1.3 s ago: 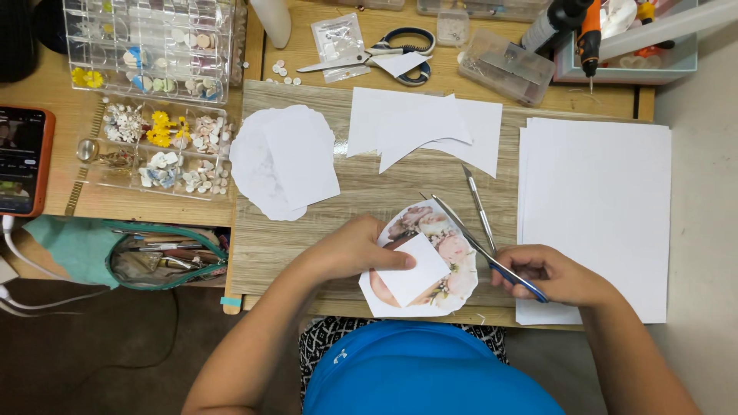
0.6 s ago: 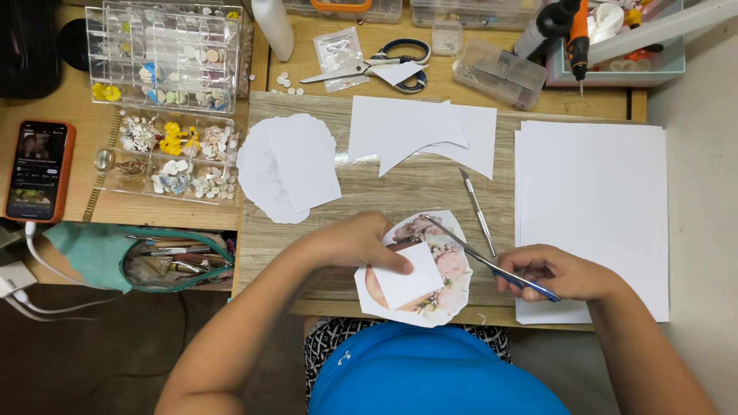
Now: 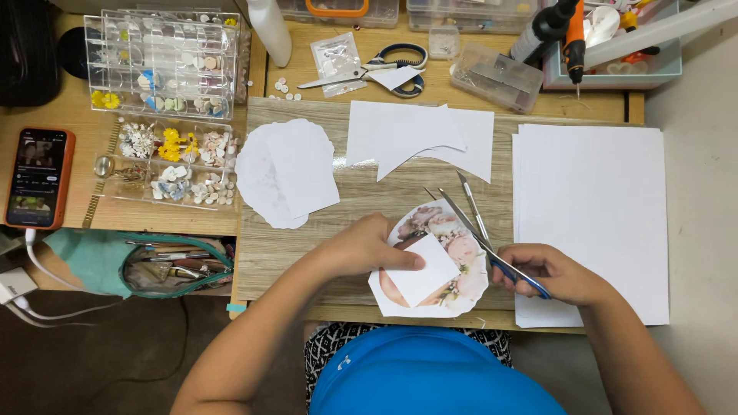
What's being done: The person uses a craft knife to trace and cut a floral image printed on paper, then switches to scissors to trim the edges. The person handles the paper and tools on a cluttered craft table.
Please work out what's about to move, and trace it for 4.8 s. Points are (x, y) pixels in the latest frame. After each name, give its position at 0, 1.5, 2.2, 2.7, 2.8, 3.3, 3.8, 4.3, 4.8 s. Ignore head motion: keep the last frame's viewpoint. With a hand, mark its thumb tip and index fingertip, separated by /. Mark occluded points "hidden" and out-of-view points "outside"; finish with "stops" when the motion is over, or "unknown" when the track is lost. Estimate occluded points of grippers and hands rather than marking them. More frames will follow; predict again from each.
pink floral print cutout with white square: (429, 263) (429, 272) (429, 274) (425, 277) (419, 280) (406, 287) (409, 288) (413, 287) (419, 285)
blue-handled scissors: (489, 254) (487, 257) (484, 255) (483, 255) (481, 257) (482, 266) (478, 264) (478, 259) (475, 257)
left hand: (421, 266)/(404, 263) (421, 277)/(405, 276) (420, 280)/(404, 279) (420, 283)/(401, 282) (413, 282)/(395, 280) (397, 288)/(384, 280) (407, 289)/(384, 283) (410, 286)/(388, 280) (413, 287)/(393, 280)
right hand: (516, 288)/(497, 283) (499, 287)/(497, 282) (499, 285)/(494, 282) (499, 286)/(496, 282) (499, 289)/(498, 285) (514, 298)/(501, 293) (505, 298)/(493, 292) (503, 293)/(495, 288) (502, 292)/(489, 286)

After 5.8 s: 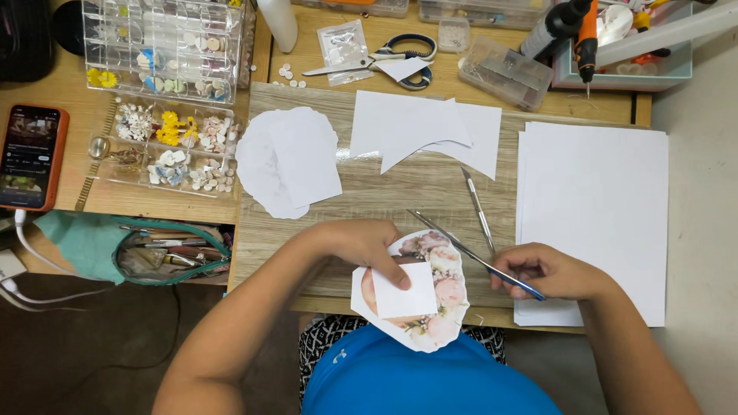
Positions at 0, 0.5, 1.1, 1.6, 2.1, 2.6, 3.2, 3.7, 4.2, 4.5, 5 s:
pink floral print cutout with white square: (413, 288) (412, 288) (405, 294) (402, 291) (415, 222) (407, 205) (437, 218) (441, 247) (446, 266) (443, 269) (378, 208)
blue-handled scissors: (477, 258) (477, 259) (481, 265) (482, 255) (469, 266) (451, 257) (460, 268) hidden hidden hidden (449, 256)
left hand: (409, 289)/(389, 281) (410, 290)/(388, 282) (399, 289)/(393, 281) (396, 288)/(390, 281) (407, 231)/(401, 228) (409, 207)/(403, 201) (438, 216)/(433, 213) (409, 224)/(402, 222) (433, 269)/(429, 189) (436, 264)/(433, 238) (357, 207)/(342, 221)
right hand: (503, 296)/(499, 289) (499, 296)/(499, 290) (510, 299)/(503, 296) (510, 292)/(498, 288) (472, 281)/(482, 263) (465, 275)/(468, 263) (450, 231)/(454, 225) (463, 253)/(465, 245) (465, 268)/(469, 265) (465, 269)/(478, 268) (470, 276)/(468, 255)

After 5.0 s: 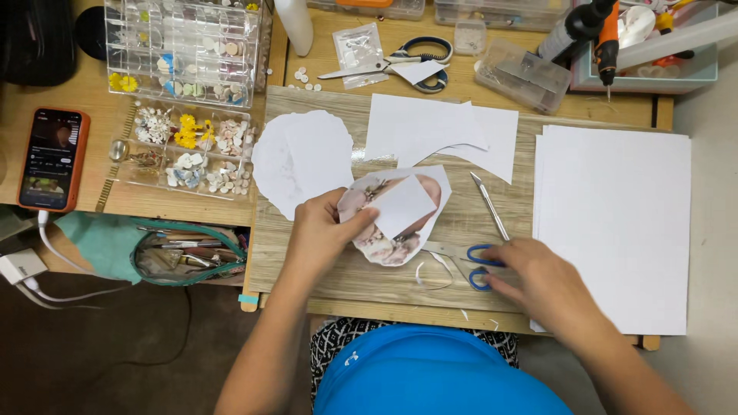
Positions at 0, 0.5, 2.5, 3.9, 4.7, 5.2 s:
pink floral print cutout with white square: (394, 212) (383, 180) (424, 193) stops
blue-handled scissors: (464, 261) (472, 252) (489, 247) (487, 245) stops
left hand: (373, 212)/(357, 226) (363, 190)/(358, 184) (406, 199)/(394, 211) stops
right hand: (485, 281)/(483, 259) (499, 281)/(499, 260) (488, 305)/(473, 265) (486, 299)/(478, 274) (482, 292)/(480, 274) (477, 289)/(476, 272)

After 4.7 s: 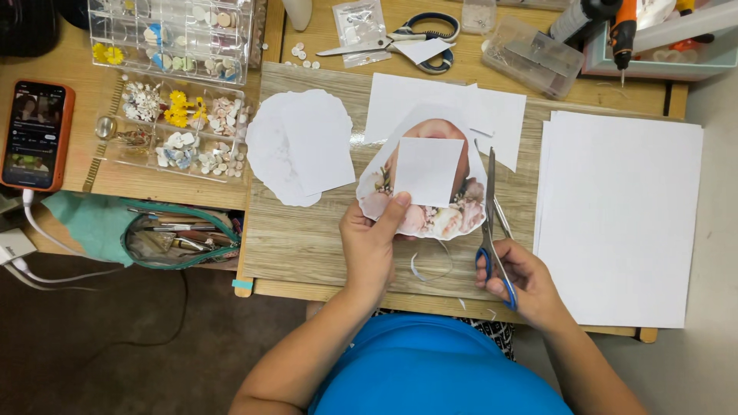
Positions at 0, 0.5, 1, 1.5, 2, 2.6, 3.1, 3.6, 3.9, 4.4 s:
pink floral print cutout with white square: (424, 179) (423, 178) (424, 175) (437, 190) (434, 189) (433, 198) (437, 197) (438, 193) (435, 195) (436, 207)
blue-handled scissors: (488, 234) (486, 232) (488, 237) (491, 233) (489, 233) (485, 253) (489, 242) (490, 236) (485, 243) (482, 254)
left hand: (403, 191)/(392, 203) (403, 186)/(392, 199) (400, 185)/(387, 194) (412, 203)/(401, 202) (411, 201)/(399, 200) (408, 204)/(398, 197) stops
right hand: (483, 282)/(482, 264) (478, 279)/(478, 262) (487, 286)/(487, 271) (498, 287)/(486, 261) (496, 285)/(487, 263) (498, 303)/(492, 281) (502, 296)/(488, 272) (496, 287)/(487, 266) (496, 292)/(491, 272) (494, 300)/(486, 277)

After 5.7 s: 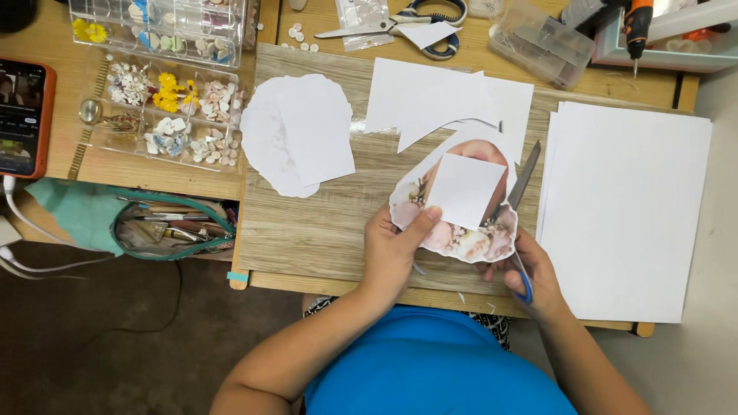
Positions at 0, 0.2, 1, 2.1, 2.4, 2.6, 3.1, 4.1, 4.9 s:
pink floral print cutout with white square: (459, 199) (460, 199) (456, 198) (440, 196) (435, 198) (440, 211) (449, 224) (436, 228) (419, 228)
blue-handled scissors: (514, 236) (515, 231) (509, 226) (507, 232) (507, 236) (512, 238) (511, 233) (506, 237) (504, 249)
left hand: (443, 205)/(429, 207) (443, 207)/(430, 210) (440, 202)/(425, 203) (415, 201)/(403, 195) (413, 204)/(403, 191) (413, 210)/(405, 199) (426, 224)/(416, 216) (415, 223)/(408, 214) (400, 215)/(388, 216)
right hand: (510, 280)/(492, 243) (503, 276)/(493, 238) (495, 269)/(498, 254) (502, 278)/(505, 264) (504, 284)/(507, 270) (512, 289)/(508, 263) (513, 284)/(505, 254) (504, 286)/(506, 268) (518, 297)/(515, 281)

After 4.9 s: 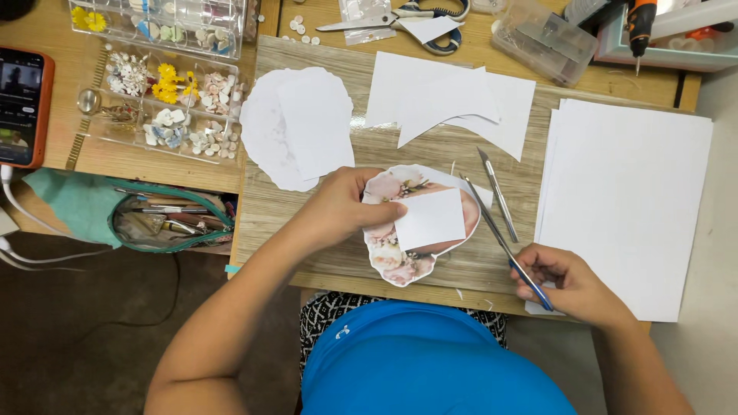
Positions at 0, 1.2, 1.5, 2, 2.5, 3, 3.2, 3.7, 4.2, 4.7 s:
pink floral print cutout with white square: (420, 222) (416, 239) (426, 246) (427, 245) (419, 249) (420, 256) (417, 256) (424, 257) (421, 258) (427, 264)
blue-handled scissors: (504, 246) (500, 251) (502, 256) (499, 252) (497, 259) (495, 260) (493, 260) (491, 256) stops
left hand: (401, 210)/(389, 210) (404, 223)/(384, 217) (412, 232)/(401, 227) (414, 232)/(401, 226) (411, 236)/(400, 230) (414, 242)/(414, 236) (412, 243)/(406, 237) (418, 243)/(416, 236) (416, 244)/(417, 236) (423, 248)/(422, 240)
right hand: (517, 293)/(515, 278) (519, 301)/(517, 286) (522, 307)/(511, 281) (518, 300)/(511, 281) (518, 306)/(516, 290) (520, 308)/(511, 287) (517, 307)/(511, 290) (516, 304)/(503, 286) (509, 304)/(508, 289) (513, 304)/(496, 285)

